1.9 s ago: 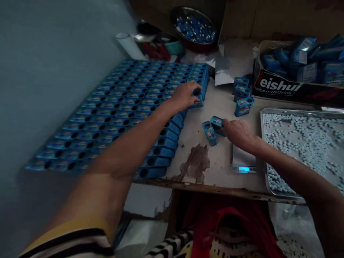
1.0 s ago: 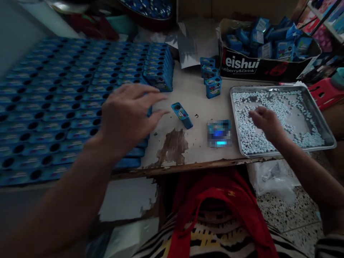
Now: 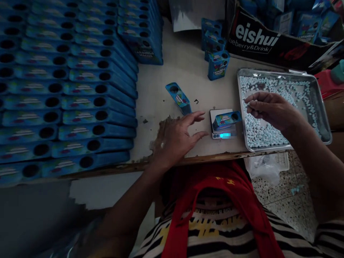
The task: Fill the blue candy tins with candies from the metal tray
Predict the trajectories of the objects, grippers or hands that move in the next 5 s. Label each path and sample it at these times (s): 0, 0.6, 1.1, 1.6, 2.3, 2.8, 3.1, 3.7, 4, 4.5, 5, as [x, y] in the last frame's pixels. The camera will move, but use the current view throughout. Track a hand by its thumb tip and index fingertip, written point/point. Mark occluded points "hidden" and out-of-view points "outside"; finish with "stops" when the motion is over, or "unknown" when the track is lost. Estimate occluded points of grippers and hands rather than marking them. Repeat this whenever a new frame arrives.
blue candy tin: [226, 120] [226, 120] [226, 120] [227, 120] [228, 91] [234, 92] [219, 75] [145, 53] [141, 56] stops
blue candy tin: [179, 98] [179, 98] [179, 98] [179, 98] [179, 98] [179, 98] [179, 98] [179, 98] [176, 97] [226, 119] [228, 120]
left hand: [208, 132]/[204, 113] [224, 130]/[216, 109] [223, 127]/[216, 105] [228, 128]/[229, 108] [230, 93]/[239, 80] [236, 91]/[246, 84] [230, 82]/[232, 64] [147, 63]/[141, 31] [186, 103]/[158, 88] [233, 127]/[223, 113] [185, 135]/[177, 125]
right hand: [244, 101]/[247, 102] [235, 115]/[234, 111] [264, 87]/[268, 91] [257, 87]/[259, 91] [253, 93]/[253, 95] [248, 95]/[243, 98] [253, 97]/[249, 94] [253, 97]/[253, 94] [253, 97]/[253, 94] [251, 107]/[253, 97] [250, 123]/[249, 122]

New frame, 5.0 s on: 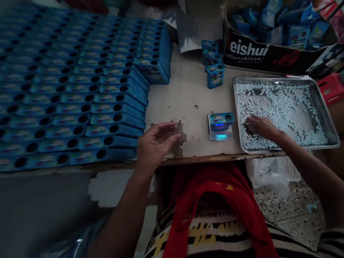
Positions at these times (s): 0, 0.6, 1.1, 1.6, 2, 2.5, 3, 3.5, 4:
blue candy tin: [221, 121] [221, 121] [221, 121] [245, 102] [255, 96] [250, 100] [220, 113] [219, 120] [219, 120]
left hand: [181, 134]/[175, 125] [194, 126]/[189, 114] [212, 130]/[203, 112] [240, 100]/[247, 99] [246, 98]/[254, 100] [240, 103]/[248, 102] [220, 118]/[209, 110] [189, 134]/[181, 120] [176, 140]/[168, 125]
right hand: [248, 126]/[247, 125] [258, 117]/[265, 122] [251, 116]/[255, 118] [253, 98]/[247, 105] [252, 102]/[248, 106] [251, 101]/[248, 106] [251, 105]/[251, 103] [258, 111]/[258, 109] [249, 107]/[251, 105]

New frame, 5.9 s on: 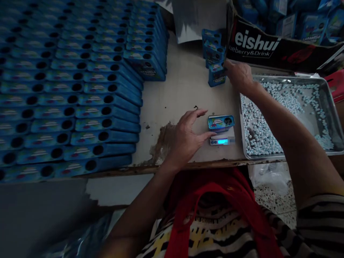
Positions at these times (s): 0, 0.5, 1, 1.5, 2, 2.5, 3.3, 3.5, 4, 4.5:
blue candy tin: [221, 124] [219, 124] [153, 74] [145, 75] stops
blue candy tin: hidden [232, 95] [221, 125] [221, 124] [221, 124] [233, 120] [257, 112] [230, 113] [225, 124] [225, 124]
left hand: [214, 132]/[208, 110] [219, 128]/[220, 116] [168, 77]/[152, 66] [185, 120]/[188, 101] [206, 138]/[198, 117] [231, 121]/[234, 115] [253, 112]/[256, 105] [233, 120]/[224, 108] [192, 139]/[178, 120] [168, 149]/[151, 130]

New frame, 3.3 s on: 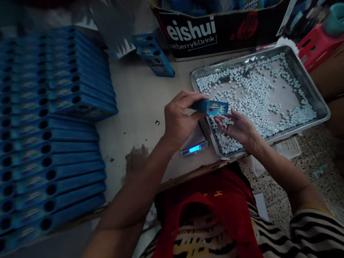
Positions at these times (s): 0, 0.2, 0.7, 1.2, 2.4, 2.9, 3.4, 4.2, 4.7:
blue candy tin: [211, 108] [182, 117] [183, 131] stops
left hand: [207, 109]/[206, 100] [188, 125]/[174, 114] [144, 162]/[119, 148] [116, 183]/[83, 172] [156, 160]/[148, 151] [163, 154]/[157, 146] [158, 154]/[152, 147] [165, 149]/[153, 135] [173, 143]/[153, 125]
right hand: [227, 109]/[226, 110] [226, 114]/[227, 109] [233, 107]/[234, 106] [218, 113]/[219, 108] [220, 121]/[220, 119] [220, 123]/[215, 115] [218, 122]/[219, 121] [188, 124]/[182, 121] [159, 62]/[157, 46]

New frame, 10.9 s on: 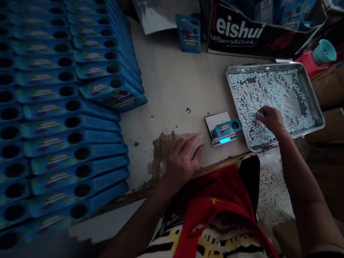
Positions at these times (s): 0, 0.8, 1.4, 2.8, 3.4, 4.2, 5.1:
blue candy tin: [226, 130] [141, 105] [117, 103] stops
blue candy tin: [189, 34] [189, 34] [190, 29] [227, 123] [227, 123] [273, 102] [269, 104]
left hand: [202, 146]/[205, 136] [134, 107]/[146, 94] [184, 40]/[182, 6] [180, 160]/[185, 150] [204, 140]/[195, 123] [260, 97]/[266, 101] [255, 98]/[258, 96]
right hand: [258, 116]/[257, 113] [259, 108]/[260, 102] [259, 108]/[260, 103] [256, 108]/[259, 110] [258, 117]/[259, 114] [255, 100]/[251, 106] unknown

